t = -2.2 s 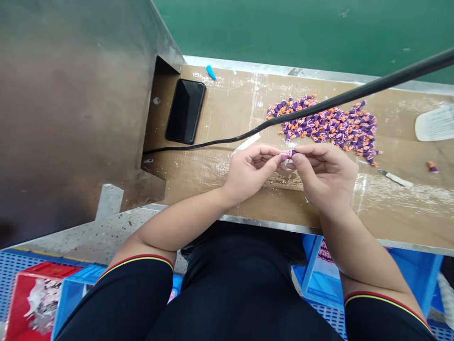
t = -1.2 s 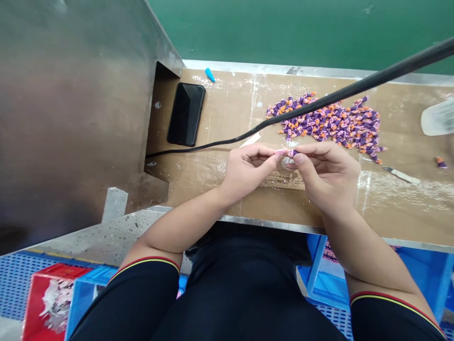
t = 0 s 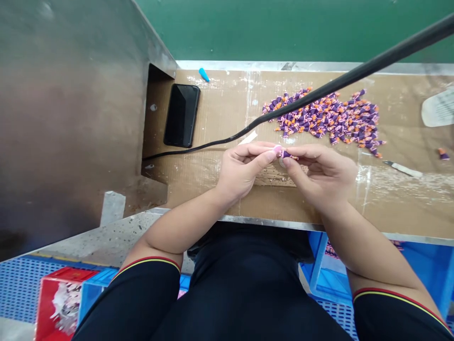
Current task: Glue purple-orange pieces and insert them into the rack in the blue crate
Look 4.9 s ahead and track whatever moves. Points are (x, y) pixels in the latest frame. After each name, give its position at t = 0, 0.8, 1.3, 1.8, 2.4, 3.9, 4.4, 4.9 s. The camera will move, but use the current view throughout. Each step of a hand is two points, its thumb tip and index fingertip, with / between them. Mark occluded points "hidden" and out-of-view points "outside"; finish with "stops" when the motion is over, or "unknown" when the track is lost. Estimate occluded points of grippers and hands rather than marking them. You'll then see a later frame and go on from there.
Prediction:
small purple-orange figure piece: (285, 154) (283, 157) (286, 156) (282, 161) (297, 154) (282, 157) (285, 154) (290, 152)
small pink plastic part: (278, 151) (280, 155) (283, 153) (279, 161) (269, 148) (279, 153) (283, 152) (288, 149)
left hand: (282, 155)/(275, 155) (283, 163)/(282, 163) (281, 169)/(289, 162) (284, 173)/(287, 157) (279, 161)/(268, 146) (282, 158)/(280, 156) (285, 165)/(288, 157) (284, 165)/(287, 153)
right hand: (281, 159)/(281, 154) (280, 162)/(280, 164) (279, 162)/(281, 164) (280, 164)/(281, 166) (298, 158)/(295, 161) (280, 159)/(278, 162) (283, 157)/(280, 161) (290, 154)/(286, 156)

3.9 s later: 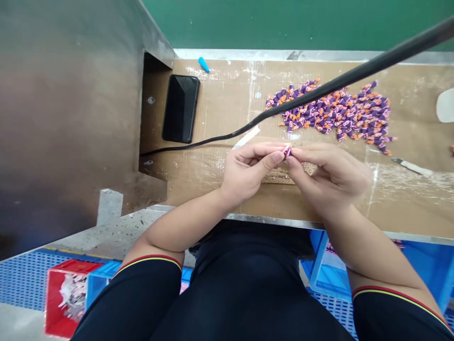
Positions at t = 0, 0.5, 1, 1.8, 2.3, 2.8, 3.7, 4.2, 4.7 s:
small purple-orange figure piece: (288, 153) (292, 151) (297, 149) (349, 198) (397, 253) (359, 254) stops
small pink plastic part: (285, 150) (290, 148) (295, 145) (345, 196) hidden hidden hidden hidden hidden
left hand: (288, 155)/(286, 153) (292, 162)/(295, 154) (291, 163)/(294, 149) (287, 162)/(285, 152) (297, 164)/(283, 150) (292, 155)/(279, 146) (269, 135)/(267, 141) (265, 136)/(267, 141) (284, 165)/(273, 142)
right hand: (285, 156)/(283, 159) (289, 154)/(285, 158) (296, 151)/(292, 152) (354, 202)/(350, 189) (391, 247)/(387, 248) (355, 254)/(350, 252) (351, 253)/(349, 253) (354, 255)/(347, 253) (353, 256)/(348, 253)

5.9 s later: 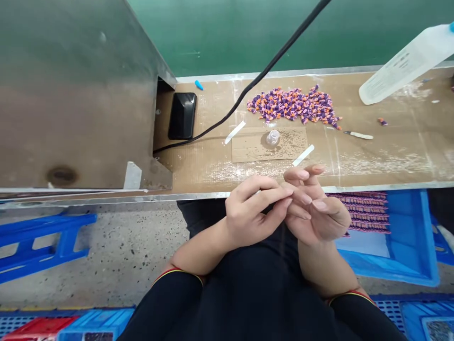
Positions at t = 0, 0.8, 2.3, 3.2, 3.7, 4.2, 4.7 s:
left hand: (290, 198)/(292, 194) (277, 200)/(279, 197) (273, 195)/(275, 193) (282, 203)/(275, 200) (278, 209)/(278, 204) (274, 208)/(276, 202) (279, 212)/(274, 205)
right hand: (312, 208)/(318, 171) (282, 200)/(290, 184) (278, 194)/(288, 184) (291, 202)/(296, 177) (277, 212)/(313, 166) (284, 196)/(329, 156) (279, 203)/(345, 167)

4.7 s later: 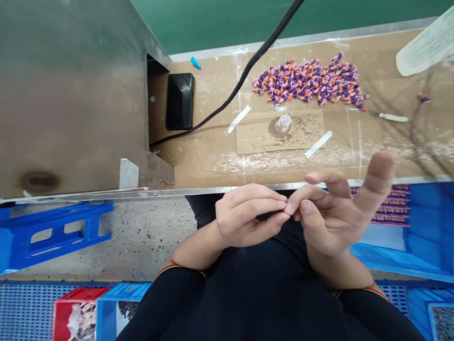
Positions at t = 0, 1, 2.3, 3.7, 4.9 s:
left hand: (291, 216)/(286, 208) (286, 196)/(284, 194) (283, 192)/(287, 191) (288, 192)/(290, 188) (290, 190)/(293, 190)
right hand: (292, 206)/(389, 166) (305, 193)/(294, 158) (290, 191)/(318, 177) (296, 184)/(296, 171) (293, 193)/(312, 170)

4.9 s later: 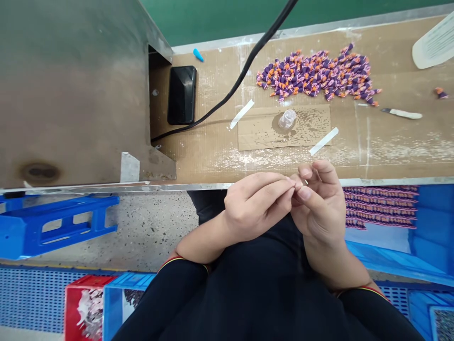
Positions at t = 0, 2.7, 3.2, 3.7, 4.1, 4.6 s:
small purple-orange figure piece: hidden (292, 110) (289, 113) (301, 114) (313, 78) (289, 91)
small pink plastic part: hidden hidden hidden (247, 157) (274, 105) (269, 96)
right hand: (295, 191)/(315, 168) (294, 109)/(291, 112) (293, 111)/(289, 116) (305, 115)/(303, 118) (312, 80)/(312, 78) (287, 92)/(288, 93)

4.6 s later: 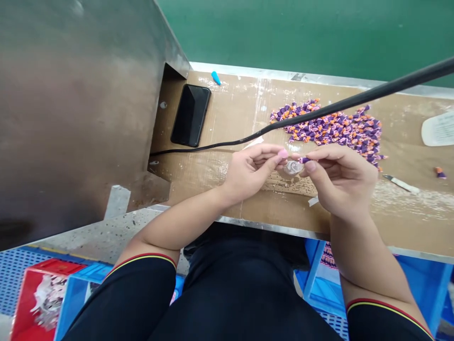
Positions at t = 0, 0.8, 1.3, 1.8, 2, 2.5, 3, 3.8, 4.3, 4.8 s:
small purple-orange figure piece: (305, 161) (300, 159) (299, 162) (293, 168) (290, 171) (297, 162) (292, 161) (291, 166) (295, 163) (293, 161)
small pink plastic part: (283, 153) (283, 153) (286, 157) (278, 160) (278, 167) (286, 156) (288, 159) (291, 162) (294, 158) (292, 157)
left hand: (290, 159)/(287, 152) (293, 155)/(287, 148) (294, 159)/(285, 159) (301, 167)/(280, 166) (302, 173)/(278, 171) (292, 158)/(285, 159) (292, 163)/(288, 160) (285, 174)/(296, 170) (285, 176)/(302, 165) (286, 175)/(298, 165)
right hand: (303, 162)/(303, 160) (299, 161)/(301, 159) (297, 163)/(298, 160) (289, 171)/(291, 167) (287, 173)/(289, 171) (291, 166)/(293, 163) (288, 166)/(287, 167) (286, 171)/(287, 176) (288, 172)/(290, 167) (289, 168)/(287, 164)

